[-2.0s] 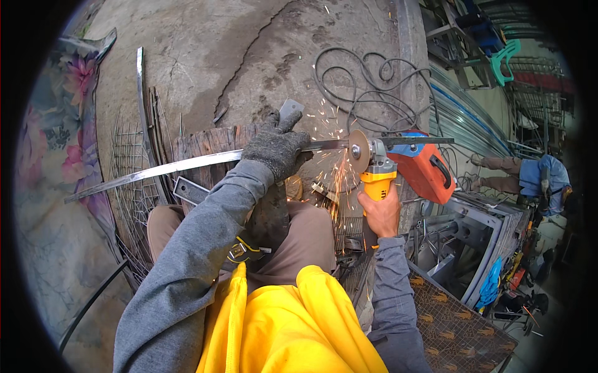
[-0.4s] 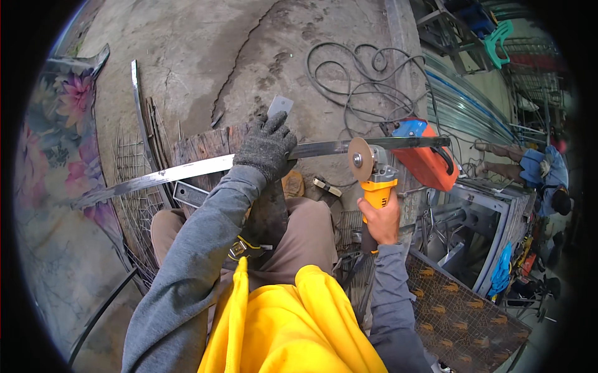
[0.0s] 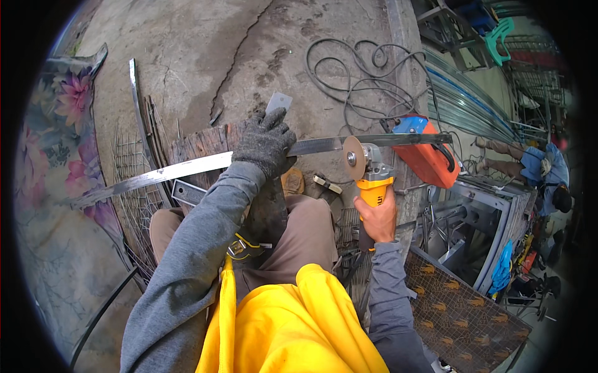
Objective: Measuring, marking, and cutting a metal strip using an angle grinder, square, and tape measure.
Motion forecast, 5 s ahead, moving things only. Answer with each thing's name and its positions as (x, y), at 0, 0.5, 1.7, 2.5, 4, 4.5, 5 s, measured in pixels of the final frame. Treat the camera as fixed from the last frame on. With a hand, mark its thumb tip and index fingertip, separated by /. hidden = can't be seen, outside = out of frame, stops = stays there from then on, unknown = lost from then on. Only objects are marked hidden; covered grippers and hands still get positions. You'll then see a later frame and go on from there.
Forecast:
yellow angle grinder: (373, 191) (373, 191) (371, 186) (372, 187) (368, 194) (385, 195) (427, 237)
flat metal strip: (266, 153) (266, 153) (263, 153) (264, 153) (214, 161) (211, 157) (216, 145)
left hand: (287, 157)/(288, 139) (288, 158)/(288, 140) (288, 157)/(288, 139) (289, 160)/(289, 142) (292, 160)/(292, 141) (297, 155)/(293, 140) (213, 169)/(203, 133)
right hand: (358, 196)/(374, 188) (357, 195)/(374, 187) (358, 192)/(373, 183) (356, 191)/(373, 183) (353, 199)/(372, 191) (371, 197)/(382, 185) (414, 236)/(424, 224)

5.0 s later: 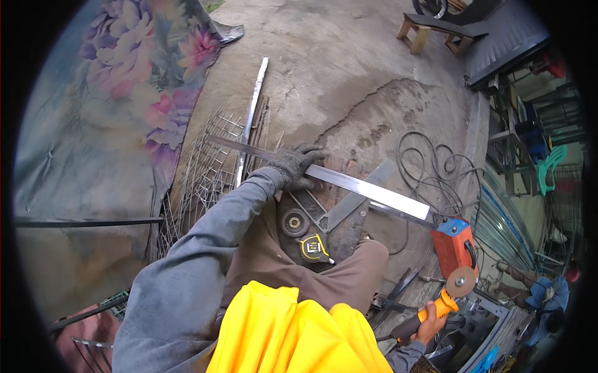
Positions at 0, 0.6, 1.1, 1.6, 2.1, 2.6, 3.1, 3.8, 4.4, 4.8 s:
yellow angle grinder: (439, 308) (445, 312) (446, 307) (441, 302) (441, 303) (422, 331) (402, 319) (375, 285) (371, 285) (369, 279)
flat metal strip: (316, 172) (270, 36) (240, 138) (262, 163) (282, 126) stops
left hand: (315, 185)/(323, 156) (255, 61)/(240, 57) (227, 192)/(219, 187) (255, 203)/(245, 197) (291, 169)/(291, 156) (375, 342)/(378, 325) (368, 296)/(370, 284) (293, 183)/(293, 174) (210, 183)/(207, 181) (234, 188)/(232, 187)
right hand: (430, 303)/(440, 298) (439, 304)/(441, 305) (444, 298)/(446, 300) (437, 296)/(442, 295) (441, 301)/(440, 295) (432, 331)/(432, 322) (408, 321)/(403, 314) (371, 278)/(372, 283) (371, 276)/(373, 280) (378, 286)/(378, 292)

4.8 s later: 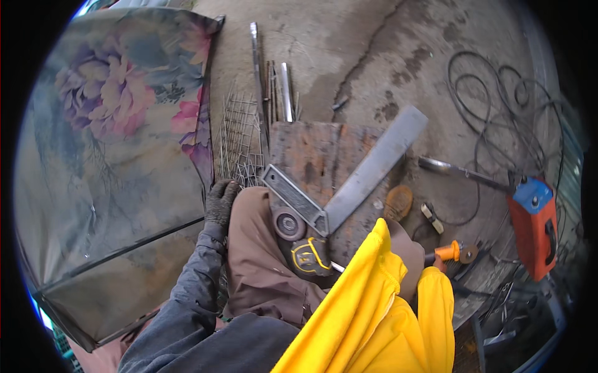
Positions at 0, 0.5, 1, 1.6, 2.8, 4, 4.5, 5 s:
yellow angle grinder: (447, 253) hidden hidden hidden (451, 283) stops
long flat metal strip: (260, 98) (260, 98) (260, 98) (258, 133) (192, 208) (300, 235) (347, 232) (347, 232)
yellow and black tape measure: (308, 257) (308, 257) (308, 257) (308, 257) (308, 257) (308, 257) (336, 245) (279, 257)
white marker pen: (337, 267) (337, 267) (337, 267) (337, 267) (337, 267) hidden hidden (344, 279)
left hand: (251, 180)/(252, 178) (285, 210)/(285, 211) (293, 212)/(293, 214) (298, 188)/(289, 184) (187, 265)/(197, 256) (292, 267)/(298, 246) (344, 255)/(346, 208) (274, 246)/(288, 209)
right hand: (453, 264)/(454, 270) (436, 228)/(443, 228) (411, 210)/(426, 200) (367, 225)/(384, 217) outside (372, 257)/(383, 240) (367, 248)/(374, 236) (348, 301)/(359, 288)

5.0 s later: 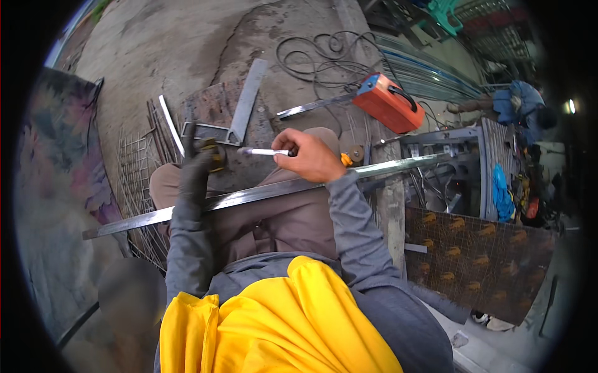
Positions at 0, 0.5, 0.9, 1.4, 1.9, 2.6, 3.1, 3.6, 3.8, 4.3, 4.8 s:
yellow and black tape measure: (214, 157) (255, 240) (254, 248) (203, 266) (228, 271) (244, 269) (237, 268) (242, 267) (253, 260) (235, 210) (267, 222)
white marker pen: (264, 152) (297, 191) (293, 192) (448, 188) (259, 194) (267, 199) (264, 197) (277, 195) (271, 193) (254, 217) (291, 207)
left hand: (208, 150)/(206, 132) (237, 208)/(258, 218) (252, 206)/(266, 215) (205, 222)/(221, 239) (227, 225)/(249, 230) (231, 211)/(251, 213) (243, 222)/(261, 223) (257, 234)/(270, 220) (264, 240)/(271, 216) (213, 203)/(221, 190) (249, 231)/(250, 212)
right hand: (277, 159)/(277, 148) (287, 190)/(283, 175) (292, 193)/(281, 191) (448, 190)/(442, 161) (258, 203)/(252, 192) (269, 205)/(263, 194) (261, 208)/(251, 193) (266, 205)/(259, 197) (269, 211)/(264, 188) (229, 235)/(253, 207) (259, 214)/(273, 196)

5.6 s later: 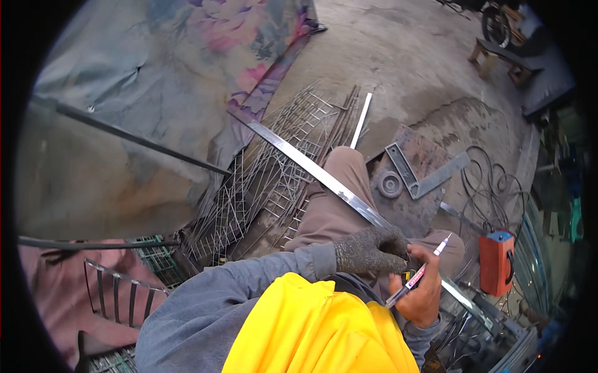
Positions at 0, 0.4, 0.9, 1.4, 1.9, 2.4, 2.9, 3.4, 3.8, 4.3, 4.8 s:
long flat metal strip: (360, 206) (360, 206) (360, 206) (339, 194) (343, 197) (347, 200) (372, 218) (382, 223) (383, 224) (398, 232) (399, 238)
yellow and black tape measure: (407, 270) (435, 268) (426, 254) (396, 236) (377, 216) (371, 213) (384, 231) (453, 290) stops
white marker pen: (419, 272) (441, 269) (429, 248) (395, 228) (375, 207) (368, 203) (379, 222) (455, 287) stops
left hand: (401, 268)/(400, 258) (316, 165)/(317, 158) (276, 125)/(283, 135) (282, 143)/(277, 130) (276, 140)/(269, 130) (276, 145)/(265, 133) (337, 210)/(354, 193) (323, 197)/(336, 185) (296, 177)/(307, 165) (358, 208)/(373, 189) (421, 258)/(417, 249)
right hand: (396, 275)/(417, 251) (430, 271)/(435, 255) (423, 244)/(426, 242) (391, 227)/(397, 225) (373, 215)/(377, 206) (366, 211)/(371, 203) (376, 228)/(383, 220) (447, 282)/(455, 281) stops

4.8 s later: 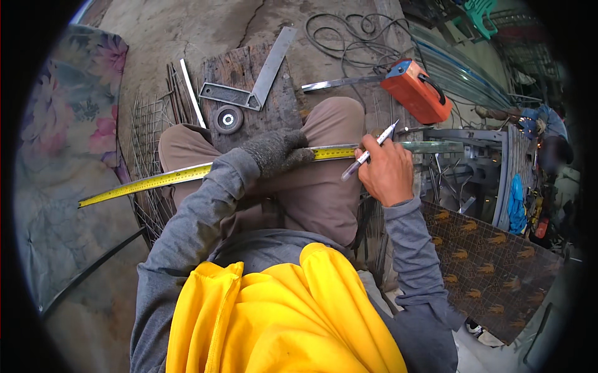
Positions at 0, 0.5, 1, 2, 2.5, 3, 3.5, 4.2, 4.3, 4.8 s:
long flat metal strip: (276, 157) (304, 155) (275, 161) (263, 162) (267, 166) stops
yellow and black tape measure: (374, 159) (367, 160) (354, 167) (361, 175) (369, 182) stops
white marker pen: (369, 151) (365, 152) (349, 160) (356, 176) (336, 190) stops
left hand: (309, 156)/(303, 150) (306, 158)/(288, 153) (273, 162)/(259, 161) (284, 159)/(284, 154) stops
right hand: (361, 154)/(368, 149) (356, 157)/(363, 151) (337, 166)/(344, 156) (334, 168)/(339, 155) (314, 174)/(316, 165) stops

